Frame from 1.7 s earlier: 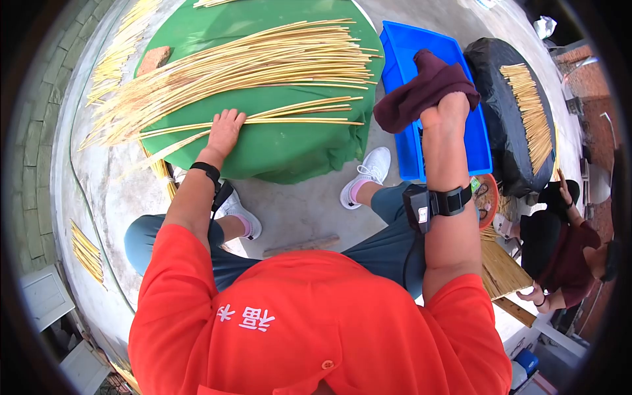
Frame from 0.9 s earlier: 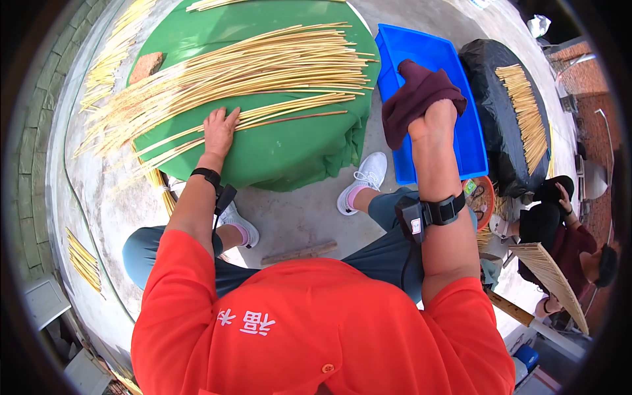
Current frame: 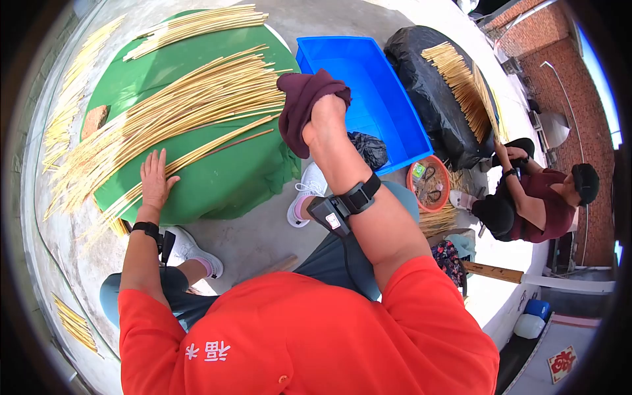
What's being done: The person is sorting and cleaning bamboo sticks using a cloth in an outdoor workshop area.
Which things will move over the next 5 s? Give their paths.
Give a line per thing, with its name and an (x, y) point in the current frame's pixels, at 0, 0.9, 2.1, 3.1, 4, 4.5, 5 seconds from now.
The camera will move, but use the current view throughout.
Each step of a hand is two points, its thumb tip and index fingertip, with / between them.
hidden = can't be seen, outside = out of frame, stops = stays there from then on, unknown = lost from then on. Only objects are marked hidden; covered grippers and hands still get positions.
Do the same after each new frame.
maroon cloth: (308, 101) (366, 85) (325, 97) (323, 100) (303, 107) (292, 106) (205, 148)
small bundle of bamboo sticks: (180, 164) (166, 183) (173, 183) (168, 190) stops
few long bamboo sticks: hidden hidden hidden hidden (157, 140) (146, 126) (181, 120)
left hand: (173, 176)/(161, 147) (158, 213)/(149, 183) (201, 175)/(191, 157) (177, 152)/(165, 136) (153, 141)/(151, 141) (134, 131)/(130, 130) (168, 129)/(161, 139)
right hand: (321, 70)/(306, 73) (365, 59)/(352, 55) (323, 66)/(305, 67) (326, 73)/(306, 71) (312, 73)/(299, 74) (295, 71)/(284, 73) (196, 119)/(193, 120)

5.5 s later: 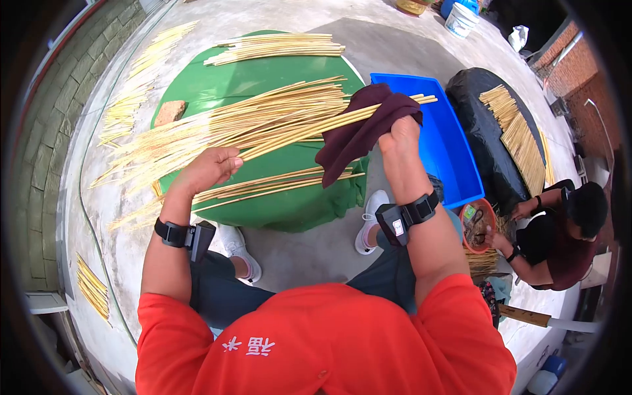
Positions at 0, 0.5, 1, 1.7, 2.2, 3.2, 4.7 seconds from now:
maroon cloth: (365, 123) (305, 144) (327, 133) (385, 123) (429, 117) (397, 129) (360, 128)
few long bamboo sticks: (276, 142) (287, 141) (287, 145) (252, 142) (250, 166) (250, 180) hidden
left hand: (242, 158)/(227, 170) (270, 148)/(261, 147) (275, 156)/(274, 161) (206, 161)/(195, 163) (216, 178)/(210, 177) (241, 183)/(238, 171) (220, 108)/(214, 109)
right hand: (397, 92)/(395, 90) (310, 122)/(310, 117) (316, 117)/(313, 110) (407, 90)/(405, 90) (432, 96)/(427, 94) (409, 101)/(408, 102) (364, 103)/(359, 102)

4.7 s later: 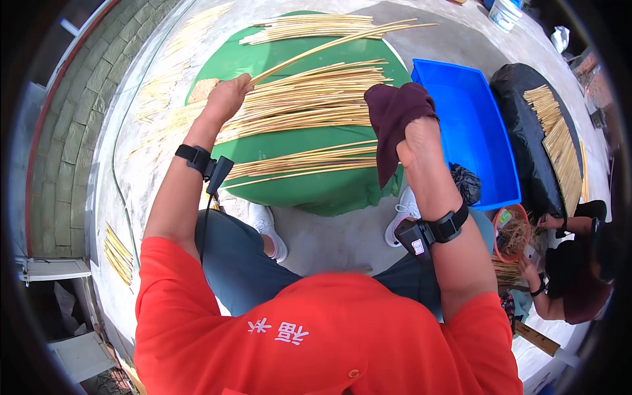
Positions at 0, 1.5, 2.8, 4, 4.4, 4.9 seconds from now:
maroon cloth: (397, 115) (505, 119) (378, 129) (447, 121) (449, 122) (436, 120)
few long bamboo sticks: (267, 74) (313, 92) (347, 122) (282, 154) (290, 154) (302, 151)
left hand: (251, 87)/(246, 87) (263, 104)/(254, 102) (321, 133)/(306, 138) (240, 158)/(234, 158) (243, 156)/(243, 147) (273, 136)/(274, 123)
right hand: (402, 88)/(397, 86) (507, 108)/(505, 96) (379, 102)/(379, 97) (453, 99)/(449, 92) (457, 106)/(454, 99) (434, 103)/(433, 87)

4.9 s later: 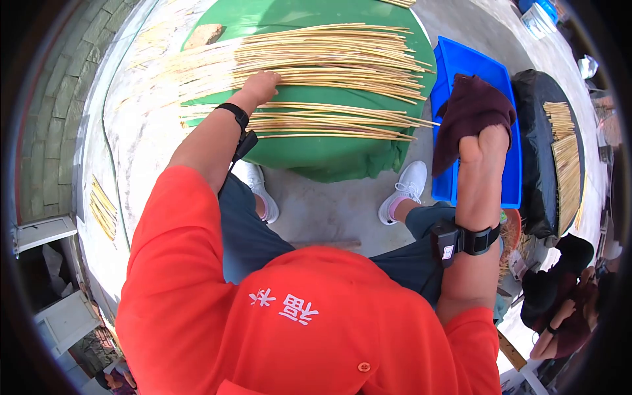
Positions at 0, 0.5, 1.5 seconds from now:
maroon cloth: (472, 111) (480, 114) (390, 104)
few long bamboo sticks: hidden (285, 81) (391, 76)
left hand: (275, 90)/(277, 76) (270, 80)/(272, 78) (375, 78)/(362, 79)
right hand: (475, 92)/(476, 74) (486, 96)/(484, 88) (392, 71)/(389, 67)

